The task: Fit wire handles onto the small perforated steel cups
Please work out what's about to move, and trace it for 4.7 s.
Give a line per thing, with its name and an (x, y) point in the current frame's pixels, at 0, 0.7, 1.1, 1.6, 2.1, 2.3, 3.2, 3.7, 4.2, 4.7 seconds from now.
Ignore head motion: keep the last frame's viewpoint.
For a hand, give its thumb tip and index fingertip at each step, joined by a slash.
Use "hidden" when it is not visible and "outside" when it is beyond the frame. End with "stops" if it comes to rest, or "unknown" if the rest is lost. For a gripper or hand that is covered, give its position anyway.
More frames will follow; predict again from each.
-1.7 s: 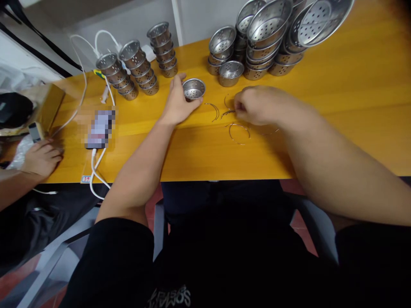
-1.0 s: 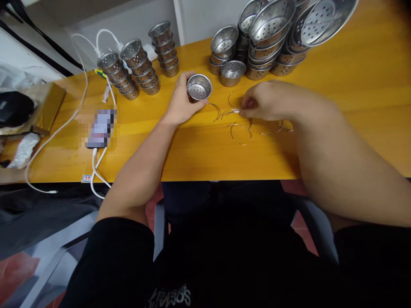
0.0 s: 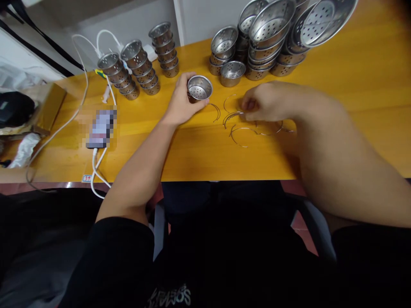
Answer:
small perforated steel cup: (199, 89) (199, 89) (200, 90) (199, 90) (202, 92) (208, 99) (209, 96) (211, 92) (215, 97) (217, 97)
curved wire handle: (232, 114) (230, 100) (228, 100) (230, 94) (236, 77) (227, 78) (230, 76) (226, 75) (222, 85) (218, 88)
left hand: (206, 101)/(196, 77) (208, 100)/(197, 78) (206, 103)/(198, 80) (209, 102)/(199, 80) (211, 108)/(202, 83) (214, 119)/(210, 88) (219, 112)/(210, 82) (222, 105)/(214, 77) (228, 108)/(216, 84) (229, 113)/(218, 84)
right hand: (243, 117)/(244, 115) (242, 103)/(239, 103) (243, 101)/(238, 103) (241, 96)/(236, 98) (240, 79)/(240, 78) (224, 82)/(232, 85) (227, 83)/(231, 83) (222, 78)/(228, 79) (213, 89)/(222, 91) (213, 88)/(221, 88)

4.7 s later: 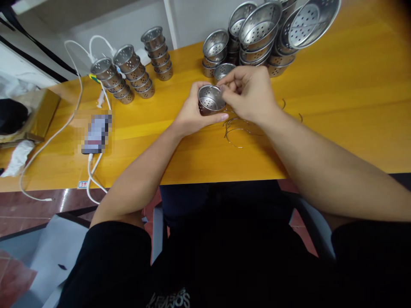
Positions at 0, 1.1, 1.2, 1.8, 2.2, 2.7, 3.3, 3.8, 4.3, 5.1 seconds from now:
small perforated steel cup: (211, 99) (208, 102) (208, 102) (205, 98) (203, 95) (205, 97) (203, 96) (214, 75) (227, 62) (225, 69)
curved wire handle: (211, 91) (207, 104) (207, 104) (205, 100) (203, 98) (204, 101) (203, 100) hidden hidden hidden
left hand: (223, 115)/(211, 86) (218, 115)/(214, 90) (218, 115)/(213, 90) (212, 111)/(207, 88) (208, 109)/(203, 86) (213, 111)/(205, 86) (214, 108)/(205, 83) (210, 100)/(200, 83) (207, 103)/(202, 89) (209, 102)/(204, 90)
right hand: (206, 91)/(214, 90) (205, 106)/(221, 101) (205, 106)/(221, 102) (207, 102)/(216, 90) (208, 103)/(211, 91) (205, 116)/(202, 105) (205, 114)/(212, 107) (210, 99)/(215, 91) (219, 93)/(222, 73) (219, 88)/(223, 73)

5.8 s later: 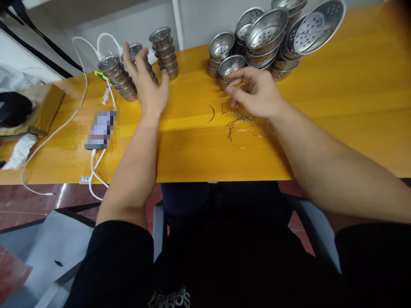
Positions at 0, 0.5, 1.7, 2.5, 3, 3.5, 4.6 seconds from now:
small perforated steel cup: (133, 54) hidden hidden (140, 74) (135, 68) (183, 71) (189, 85)
small perforated steel cup: hidden hidden hidden (147, 77) (141, 73) (183, 85) (188, 94)
stack of small steel cups: (151, 79) hidden hidden (161, 77) stops
right hand: (221, 91)/(222, 80) (218, 92)/(220, 83) (215, 98)/(219, 91) (214, 103)/(218, 97) (213, 105)/(218, 101) (213, 104)/(218, 102) (224, 97)/(218, 92)

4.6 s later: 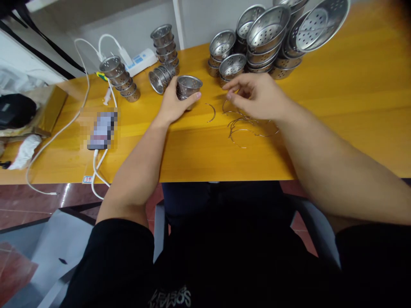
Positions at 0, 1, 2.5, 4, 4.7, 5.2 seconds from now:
small perforated steel cup: (189, 85) (187, 85) (198, 83) (206, 91) (214, 96) (216, 98)
small perforated steel cup: (188, 94) (193, 128) stops
curved wire handle: hidden (233, 119) (233, 75) (223, 76) (217, 87) (213, 96)
left hand: (202, 94)/(187, 85) (199, 88)/(187, 87) (213, 100)/(199, 70) (215, 112)/(204, 74) (222, 123)/(214, 81) (224, 127)/(217, 85)
right hand: (224, 96)/(219, 91) (235, 116)/(235, 118) (233, 53)/(238, 66) (224, 80)/(222, 79) (212, 89)/(218, 88) (209, 90)/(218, 87)

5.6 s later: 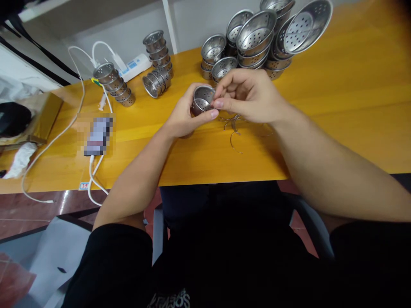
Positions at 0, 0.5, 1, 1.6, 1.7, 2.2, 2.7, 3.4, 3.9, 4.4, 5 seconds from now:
small perforated steel cup: (204, 99) (205, 100) (201, 96) (202, 97) (200, 95) (192, 90) (196, 87) (201, 84) stops
small perforated steel cup: (185, 133) (185, 133) (185, 133) (185, 133) (185, 133) (185, 133) (185, 133) (185, 133) (198, 97) stops
left hand: (211, 119)/(209, 90) (213, 117)/(209, 90) (212, 111)/(205, 84) (208, 118)/(204, 84) (208, 117)/(203, 83) (199, 105)/(187, 82) unknown
right hand: (214, 112)/(215, 101) (204, 112)/(218, 103) (204, 101)/(213, 90) (207, 111)/(200, 107) (205, 114)/(199, 106) (203, 107)/(202, 93) (204, 107)/(207, 105) (201, 129)/(195, 120) (201, 111)/(202, 106) (240, 121)/(233, 112) (234, 123)/(234, 123)

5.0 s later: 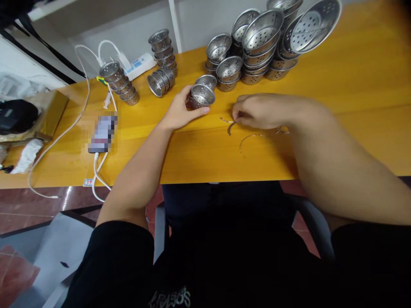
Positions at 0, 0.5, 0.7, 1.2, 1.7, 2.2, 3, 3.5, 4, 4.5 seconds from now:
small perforated steel cup: (201, 97) (201, 99) (202, 98) (202, 99) (200, 95) (199, 94) (201, 97) (212, 97) (212, 98) (208, 98)
curved wire handle: (229, 121) (232, 124) (230, 126) (231, 124) (227, 111) (219, 90) (217, 86) (215, 88) (215, 89) (209, 100)
left hand: (208, 113)/(202, 90) (206, 116)/(203, 92) (206, 116)/(203, 92) (206, 117)/(203, 92) (204, 114)/(200, 89) (203, 113)/(197, 87) (212, 113)/(203, 87) (217, 112)/(211, 85) (220, 114)/(212, 84) (212, 111)/(215, 92)
right hand: (238, 122)/(238, 123) (241, 125)/(240, 125) (237, 132)/(242, 129) (234, 129)/(241, 124) (227, 114)/(227, 110) (216, 91)/(219, 95) (215, 87)/(214, 85) (214, 89)/(212, 89) (213, 90)/(211, 86) (214, 102)/(218, 100)

